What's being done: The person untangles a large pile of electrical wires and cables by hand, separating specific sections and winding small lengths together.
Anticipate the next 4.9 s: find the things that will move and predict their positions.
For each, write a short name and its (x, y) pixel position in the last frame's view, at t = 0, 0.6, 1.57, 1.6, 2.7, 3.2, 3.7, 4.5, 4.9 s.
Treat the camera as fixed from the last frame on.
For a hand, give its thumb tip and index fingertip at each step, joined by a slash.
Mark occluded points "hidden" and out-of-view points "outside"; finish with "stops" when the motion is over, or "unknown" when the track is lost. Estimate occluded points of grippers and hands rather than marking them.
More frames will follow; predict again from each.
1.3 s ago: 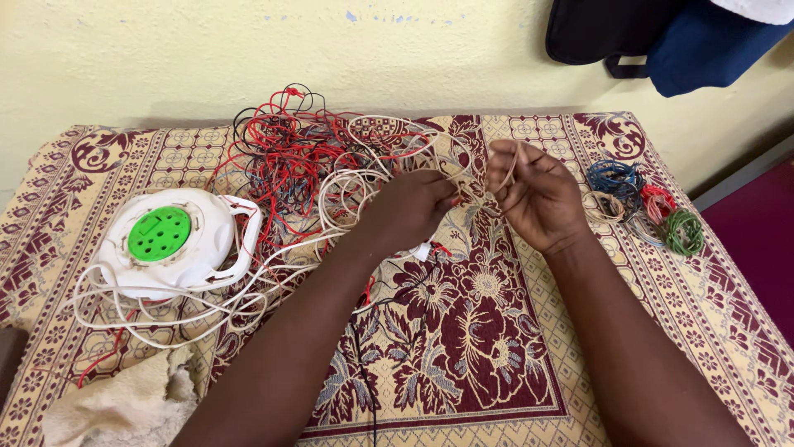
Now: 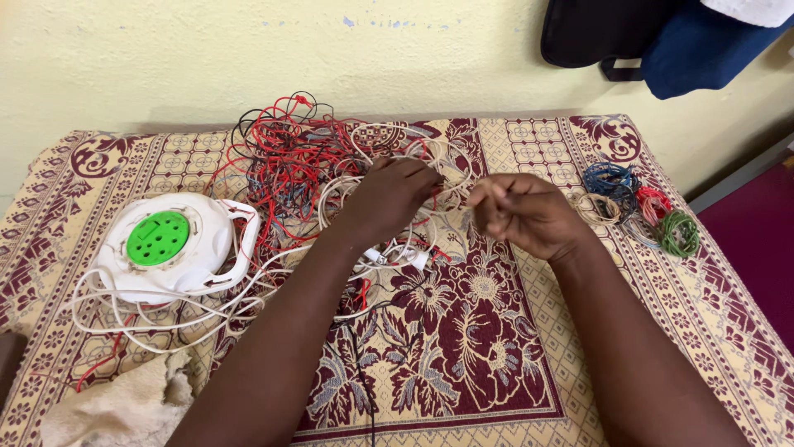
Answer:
thin beige wire: (478, 205) (512, 157) (500, 195) (508, 188) (470, 204) (499, 177) (544, 143) (465, 198) (596, 135)
tangled pile of red, black and white wires: (323, 179) (326, 178) (328, 182) (329, 182) (335, 182) (336, 182) (342, 189) (334, 188) (327, 187)
left hand: (435, 195)/(437, 184) (467, 212)/(478, 202) (414, 180)/(414, 171) (412, 179)/(413, 171) (440, 184)/(445, 176) (434, 190)/(431, 182) (436, 198)/(451, 191) (425, 195)/(441, 182) (374, 171)/(382, 159)
right hand: (495, 191)/(476, 202) (538, 137)/(517, 125) (525, 182)/(516, 187) (533, 179)/(527, 180) (469, 195)/(460, 221) (516, 168)/(497, 170) (567, 133)/(553, 115) (467, 190)/(469, 217) (632, 120)/(624, 130)

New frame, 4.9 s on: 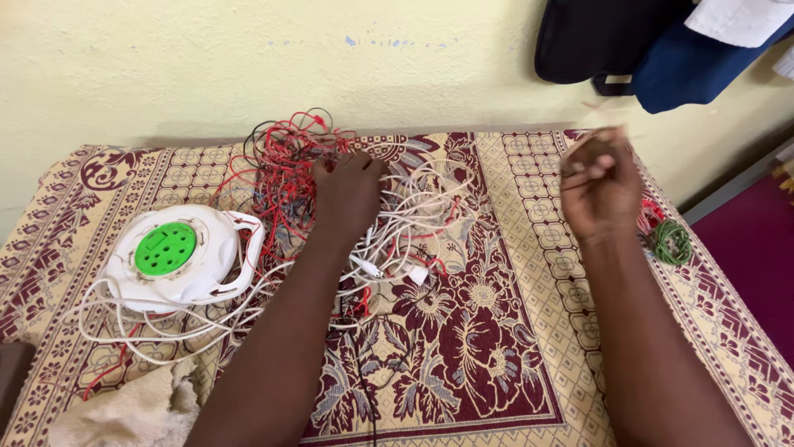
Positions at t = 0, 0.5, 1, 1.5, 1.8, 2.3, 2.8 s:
thin beige wire: (586, 147) (484, 187) (490, 179) (484, 189) (466, 219) (461, 221) (448, 199)
left hand: (373, 183)/(380, 171) (464, 190)/(477, 169) (454, 208)/(456, 207) (469, 224)/(469, 212) (460, 207)/(458, 194) (456, 199)/(452, 184) (437, 176)/(423, 171)
right hand: (620, 132)/(613, 141) (501, 166)/(488, 190) (509, 153)/(487, 151) (499, 165)/(476, 166) (470, 216)/(454, 227) (468, 204)/(449, 208) (455, 197)/(445, 185)

